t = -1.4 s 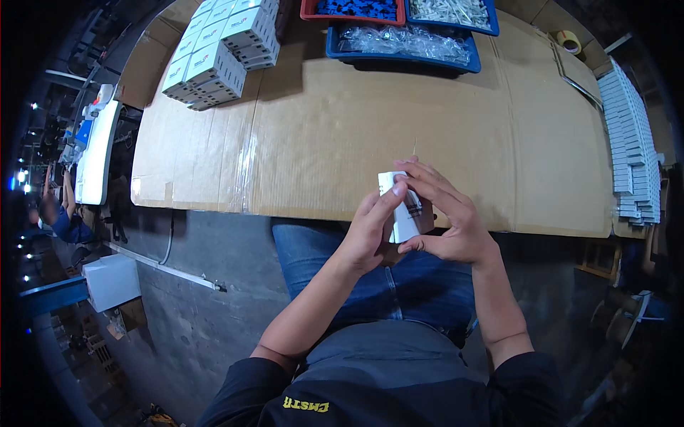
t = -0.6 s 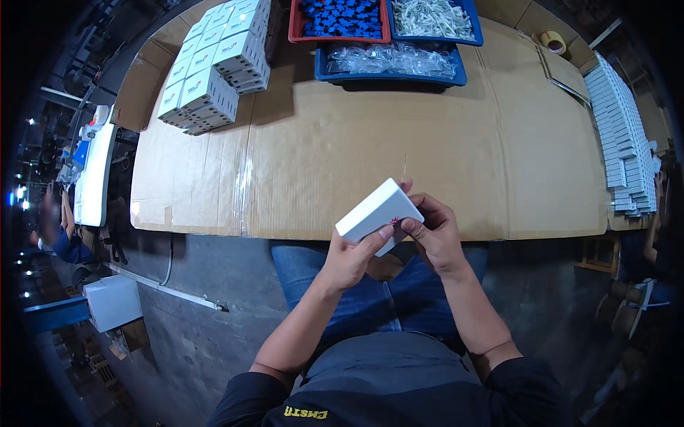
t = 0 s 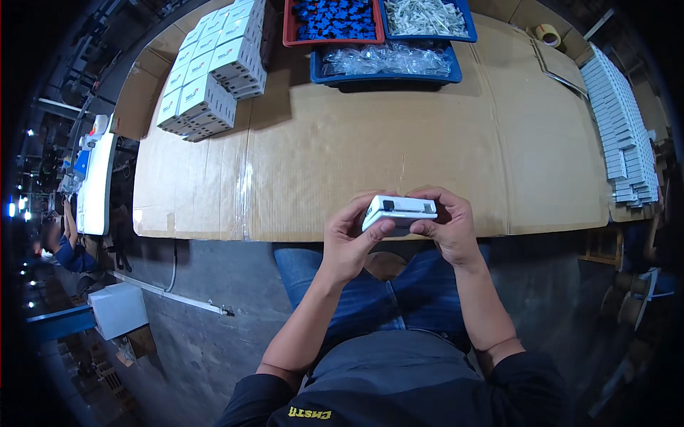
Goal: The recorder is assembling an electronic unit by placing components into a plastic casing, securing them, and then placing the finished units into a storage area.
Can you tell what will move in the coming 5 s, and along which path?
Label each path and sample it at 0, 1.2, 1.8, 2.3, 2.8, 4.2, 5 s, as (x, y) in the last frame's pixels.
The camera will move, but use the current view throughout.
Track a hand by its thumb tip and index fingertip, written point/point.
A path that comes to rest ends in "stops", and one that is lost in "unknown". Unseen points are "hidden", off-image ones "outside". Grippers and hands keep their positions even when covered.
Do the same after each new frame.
white plastic casing unit: (400, 212) (402, 225) (400, 221) (376, 198) (434, 235) (580, 146) (578, 68)
left hand: (392, 225)/(391, 197) (390, 240)/(387, 208) (373, 211)/(404, 227) (385, 210)/(371, 192) (388, 244)/(383, 218) (455, 200)/(459, 188) (497, 177)/(502, 168)
right hand: (411, 229)/(411, 196) (404, 240)/(408, 215) (412, 218)/(409, 196) (387, 233)/(410, 183) (407, 243)/(436, 193) (568, 146)/(560, 139) (579, 71)/(569, 73)

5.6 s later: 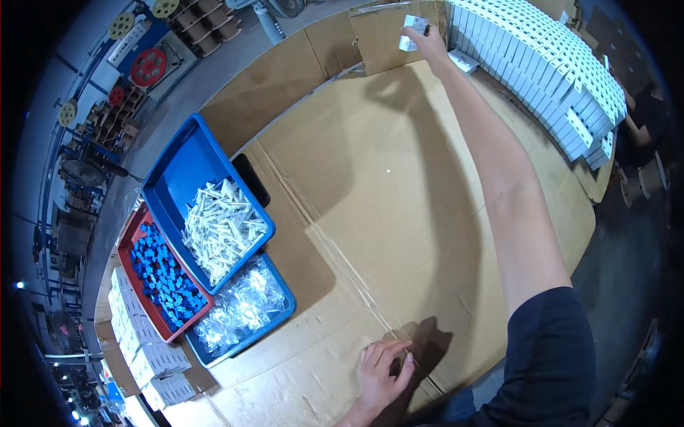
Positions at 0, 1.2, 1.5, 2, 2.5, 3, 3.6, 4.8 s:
white plastic casing unit: (413, 32) (471, 105) (471, 105) (471, 105) (471, 105) (484, 106) (476, 83) (470, 70)
white plastic casing unit: (463, 61) (452, 58) (454, 44) (448, 46) (441, 43) stops
right hand: (400, 29)/(409, 26) (450, 59)/(467, 44) (447, 43)/(474, 34) (437, 43)/(461, 34) (429, 43)/(449, 40) (487, 102)/(494, 87) (477, 70)/(485, 73) (486, 64)/(480, 68)

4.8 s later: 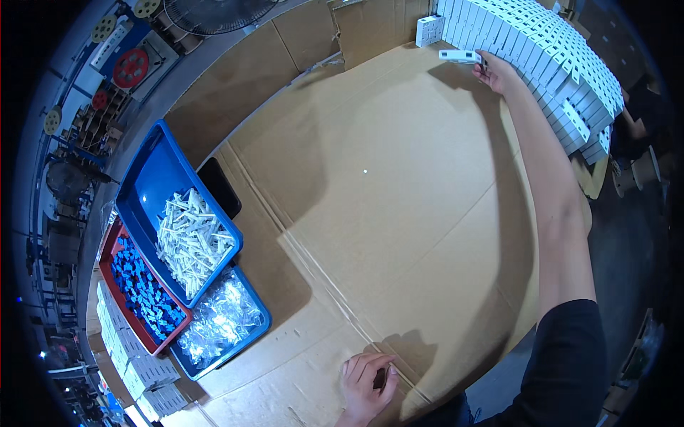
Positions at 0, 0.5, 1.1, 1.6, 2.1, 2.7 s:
white plastic casing unit: (461, 58) (461, 46) (452, 41) (438, 35) stops
right hand: (477, 51)/(472, 56) (479, 48)/(471, 51) (436, 50)/(473, 44) (426, 44)/(454, 34) (423, 45)/(454, 32) (470, 122)/(478, 100)

